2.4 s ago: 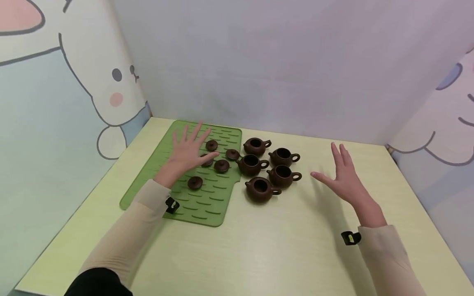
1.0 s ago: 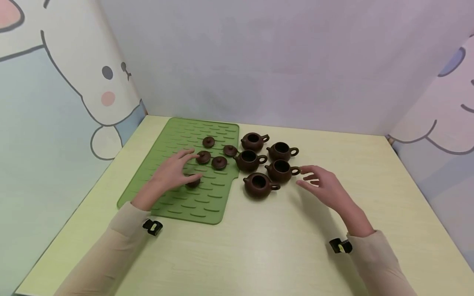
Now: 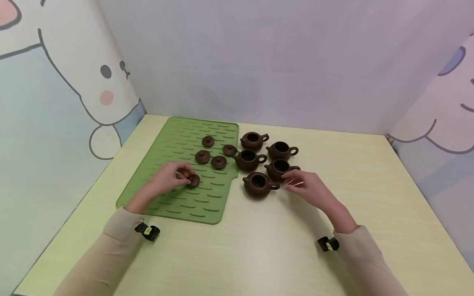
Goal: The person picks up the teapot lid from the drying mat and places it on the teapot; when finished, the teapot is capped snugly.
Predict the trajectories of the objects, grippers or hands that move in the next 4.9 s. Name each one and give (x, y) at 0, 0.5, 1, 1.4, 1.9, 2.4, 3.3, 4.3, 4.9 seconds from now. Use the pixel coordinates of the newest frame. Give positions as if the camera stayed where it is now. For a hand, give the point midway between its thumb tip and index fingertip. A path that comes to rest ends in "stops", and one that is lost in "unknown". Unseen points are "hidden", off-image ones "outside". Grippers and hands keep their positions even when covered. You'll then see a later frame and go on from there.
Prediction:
brown clay teapot lid: (193, 180) (194, 179) (205, 173) (214, 172) (228, 171) (241, 172) (258, 180) stops
left hand: (189, 179) (192, 178) (203, 172) (213, 170) (227, 169) (240, 171) (257, 177) (260, 182) (249, 173)

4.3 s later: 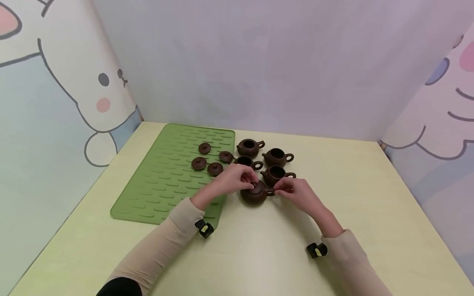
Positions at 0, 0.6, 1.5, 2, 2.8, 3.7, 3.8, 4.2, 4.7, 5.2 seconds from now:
brown clay teapot lid: (215, 169) (215, 169) (215, 169) (216, 169) (219, 167) (231, 158) (235, 158) (249, 159) (265, 163) (276, 168)
left hand: (256, 187) (245, 179) (221, 165) (215, 166) (217, 165) (230, 156) (234, 155) (248, 156) (265, 160) (278, 165)
right hand: (276, 194) (286, 185) (298, 176) (292, 175) (289, 176) stops

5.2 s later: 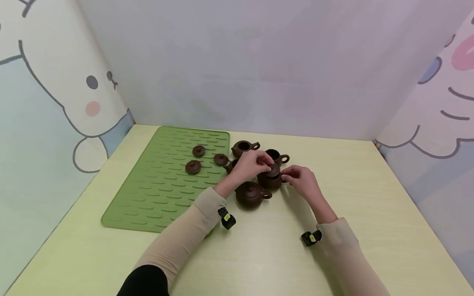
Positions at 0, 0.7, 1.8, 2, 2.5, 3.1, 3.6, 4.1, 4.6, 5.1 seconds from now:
brown clay teapot lid: (193, 167) (193, 167) (193, 167) (193, 167) (193, 167) (193, 167) (193, 167) (194, 167) (196, 164) (206, 159)
left hand: (273, 167) (275, 171) (257, 157) (250, 156) (232, 154) (210, 156) (196, 160) (192, 163) (194, 160) (205, 155)
right hand: (283, 176) (284, 175) (275, 161) (270, 160) (264, 162) (259, 164) stops

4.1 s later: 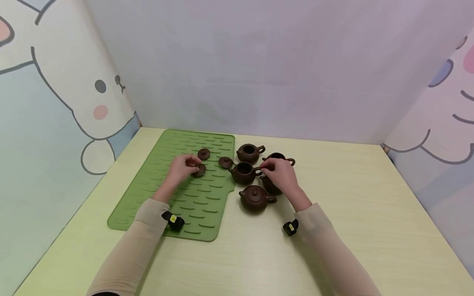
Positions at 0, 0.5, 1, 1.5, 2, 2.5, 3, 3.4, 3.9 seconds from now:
brown clay teapot lid: (199, 170) (201, 167) (210, 162) (226, 160) (240, 163) (244, 168) stops
left hand: (197, 166) (199, 162) (209, 158) (225, 156) (240, 159) (247, 164) (247, 164) (241, 158) (232, 155)

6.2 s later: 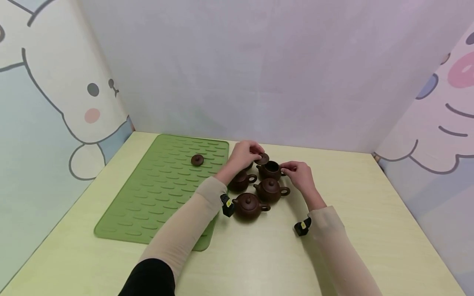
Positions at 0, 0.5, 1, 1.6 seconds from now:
brown clay teapot lid: (261, 159) (271, 165) stops
left hand: (263, 155) (273, 161) (275, 164) (263, 155)
right hand: (283, 169) (283, 169) (283, 168) (277, 157)

